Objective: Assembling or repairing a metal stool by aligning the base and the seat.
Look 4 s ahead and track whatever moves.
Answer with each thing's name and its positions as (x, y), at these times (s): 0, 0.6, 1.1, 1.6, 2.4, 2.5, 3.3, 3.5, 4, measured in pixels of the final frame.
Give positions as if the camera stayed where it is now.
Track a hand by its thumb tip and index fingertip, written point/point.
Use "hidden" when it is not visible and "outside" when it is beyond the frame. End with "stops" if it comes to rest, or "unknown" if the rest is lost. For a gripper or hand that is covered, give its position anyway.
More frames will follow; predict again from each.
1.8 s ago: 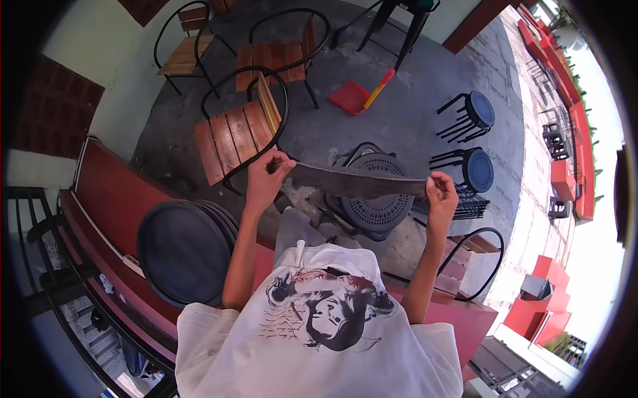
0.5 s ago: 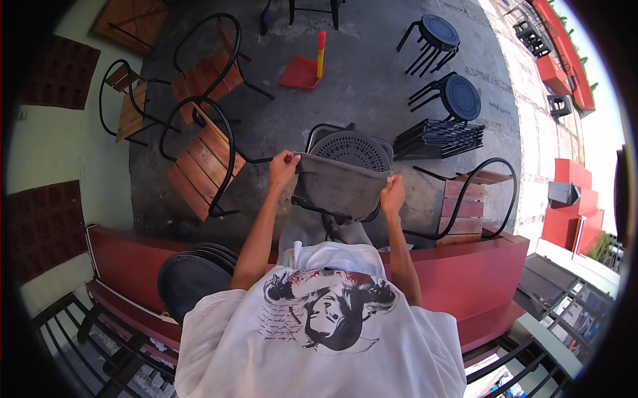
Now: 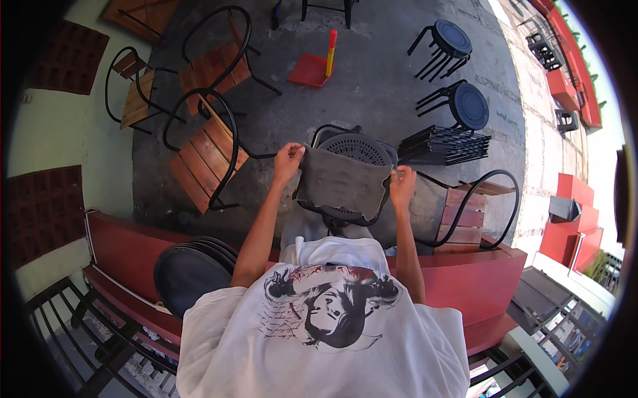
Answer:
grey cloth: (344, 183) (345, 185) (339, 175) (350, 157) (365, 127) (357, 134) (348, 189) stops
left hand: (304, 149)/(300, 147) (307, 191)/(297, 188) (290, 179)/(290, 178) (304, 133)/(303, 128) (310, 124)/(310, 115) (307, 151)/(306, 139) (312, 228)/(312, 224) (316, 228)/(316, 224) (318, 223)/(317, 220)
right hand: (392, 169)/(397, 168) (326, 153)/(328, 142) (341, 130)/(341, 132) (381, 123)/(378, 122) (413, 124)/(413, 122) (406, 150)/(407, 148) (371, 232)/(374, 229) (366, 221)/(367, 215) (369, 205)/(370, 201)

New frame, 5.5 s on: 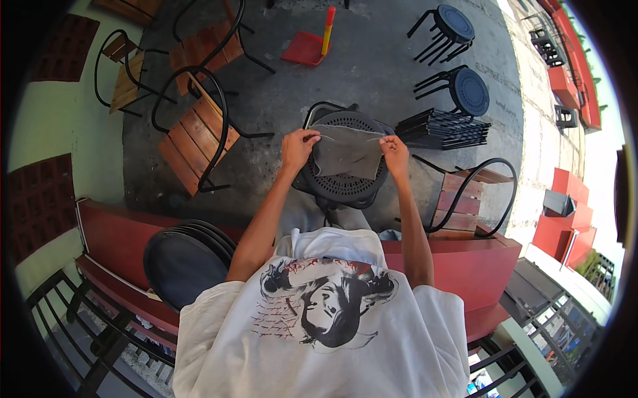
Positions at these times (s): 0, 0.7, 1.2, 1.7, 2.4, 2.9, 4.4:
grey cloth: (348, 151) (344, 150) (345, 151) (344, 150) (342, 155) (343, 164) (356, 127)
left hand: (319, 137)/(315, 130) (313, 127)/(308, 124) (312, 129)/(307, 128) (310, 137)/(306, 133) (305, 176)/(303, 172) (320, 141)/(320, 131) (312, 129)/(312, 125)
right hand: (380, 139)/(381, 140) (378, 136)/(382, 133) (379, 138)/(381, 136) (383, 143)/(383, 136) (378, 184)/(374, 177) (369, 150)/(373, 141) (399, 145)/(401, 140)

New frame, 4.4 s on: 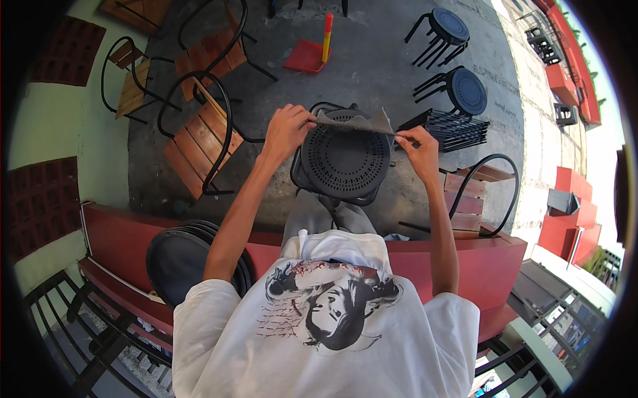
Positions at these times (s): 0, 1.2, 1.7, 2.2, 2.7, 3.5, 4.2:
grey cloth: (354, 122) (344, 169) (346, 167) (343, 171) (346, 159) (352, 134) (351, 137)
left hand: (312, 126)/(311, 122) (340, 174)/(331, 146) (338, 169)/(328, 142) (325, 155)/(325, 146) (320, 144)/(322, 141) (329, 160)/(333, 148) (338, 164)/(342, 154)
right hand: (397, 138)/(399, 134) (349, 172)/(364, 152) (355, 169)/(367, 150) (365, 162)/(365, 154) (381, 152)/(379, 148) (359, 166)/(359, 154) (357, 169)/(357, 160)

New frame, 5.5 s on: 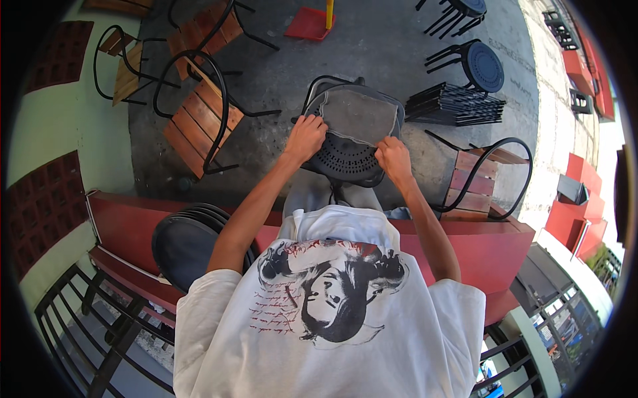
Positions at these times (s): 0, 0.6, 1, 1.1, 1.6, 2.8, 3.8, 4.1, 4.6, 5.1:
grey cloth: (358, 116) (357, 120) (357, 122) (359, 122) (358, 123) (354, 132) (356, 135) (354, 135) (352, 126) (356, 146)
left hand: (322, 133)/(323, 129) (319, 136)/(319, 133) (324, 120)/(319, 110) (332, 110)/(327, 98) (332, 104)/(335, 91) (319, 132)/(326, 122) (337, 133)/(332, 120) (329, 131)/(320, 125) (311, 108)/(312, 119) (318, 115)/(314, 130)
right hand: (379, 151)/(377, 146) (382, 152)/(379, 146) (392, 131)/(396, 119) (391, 119)/(397, 106) (389, 112)/(393, 106) (380, 148)/(379, 138) (374, 138)/(385, 126) (383, 137)/(391, 132) (388, 127)/(382, 130) (400, 129)/(396, 142)

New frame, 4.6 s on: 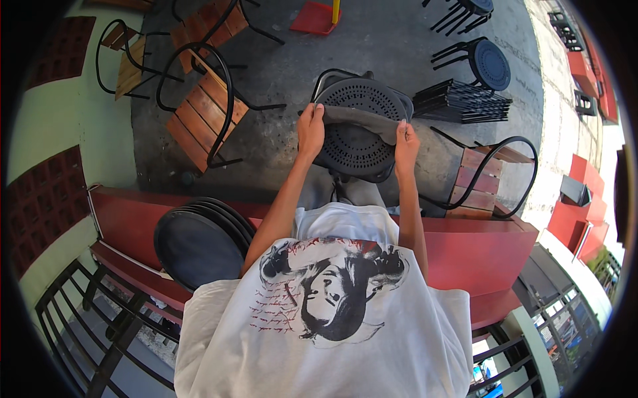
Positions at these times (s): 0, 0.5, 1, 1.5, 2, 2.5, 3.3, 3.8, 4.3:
grey cloth: (361, 120) (364, 141) (372, 155) (377, 164) (383, 149) (373, 144) (373, 146) (359, 144) (338, 170)
left hand: (320, 102)/(320, 112) (326, 109)/(322, 124) (336, 123)/(328, 136) (337, 130)/(332, 145) (356, 121)/(340, 136) (359, 140)/(350, 142) (354, 146)/(364, 139) (345, 121)/(351, 134) (345, 161)/(335, 168)
right hand: (397, 122)/(390, 126) (409, 125)/(404, 138) (418, 144)/(414, 154) (424, 156)/(420, 169) (424, 142)/(418, 153) (386, 146)/(388, 142) (366, 147)/(369, 137) (374, 147)/(372, 139) (352, 176)/(339, 155)

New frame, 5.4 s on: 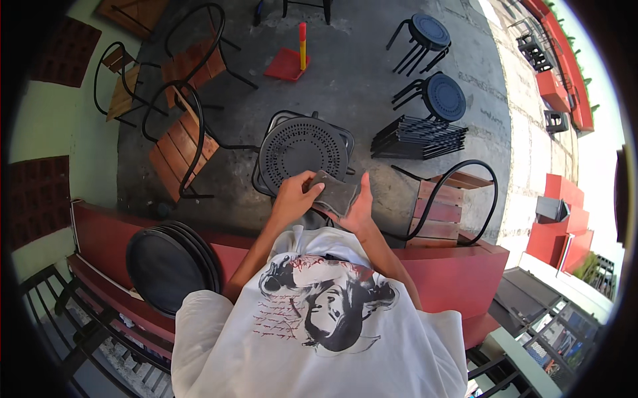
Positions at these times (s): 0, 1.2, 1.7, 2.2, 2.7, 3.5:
grey cloth: (335, 193) (313, 149) (300, 152) (279, 163) (280, 148) (279, 164)
left hand: (321, 186)/(321, 181) (259, 166)/(262, 146) (259, 164)/(259, 148) (261, 164)/(258, 148) (259, 163)/(259, 154) (261, 155)/(256, 146)
right hand: (367, 173)/(324, 173) (301, 166)/(305, 145) (292, 170)/(293, 149) (278, 178)/(273, 155) (281, 163)/(276, 143) (280, 184)/(272, 165)

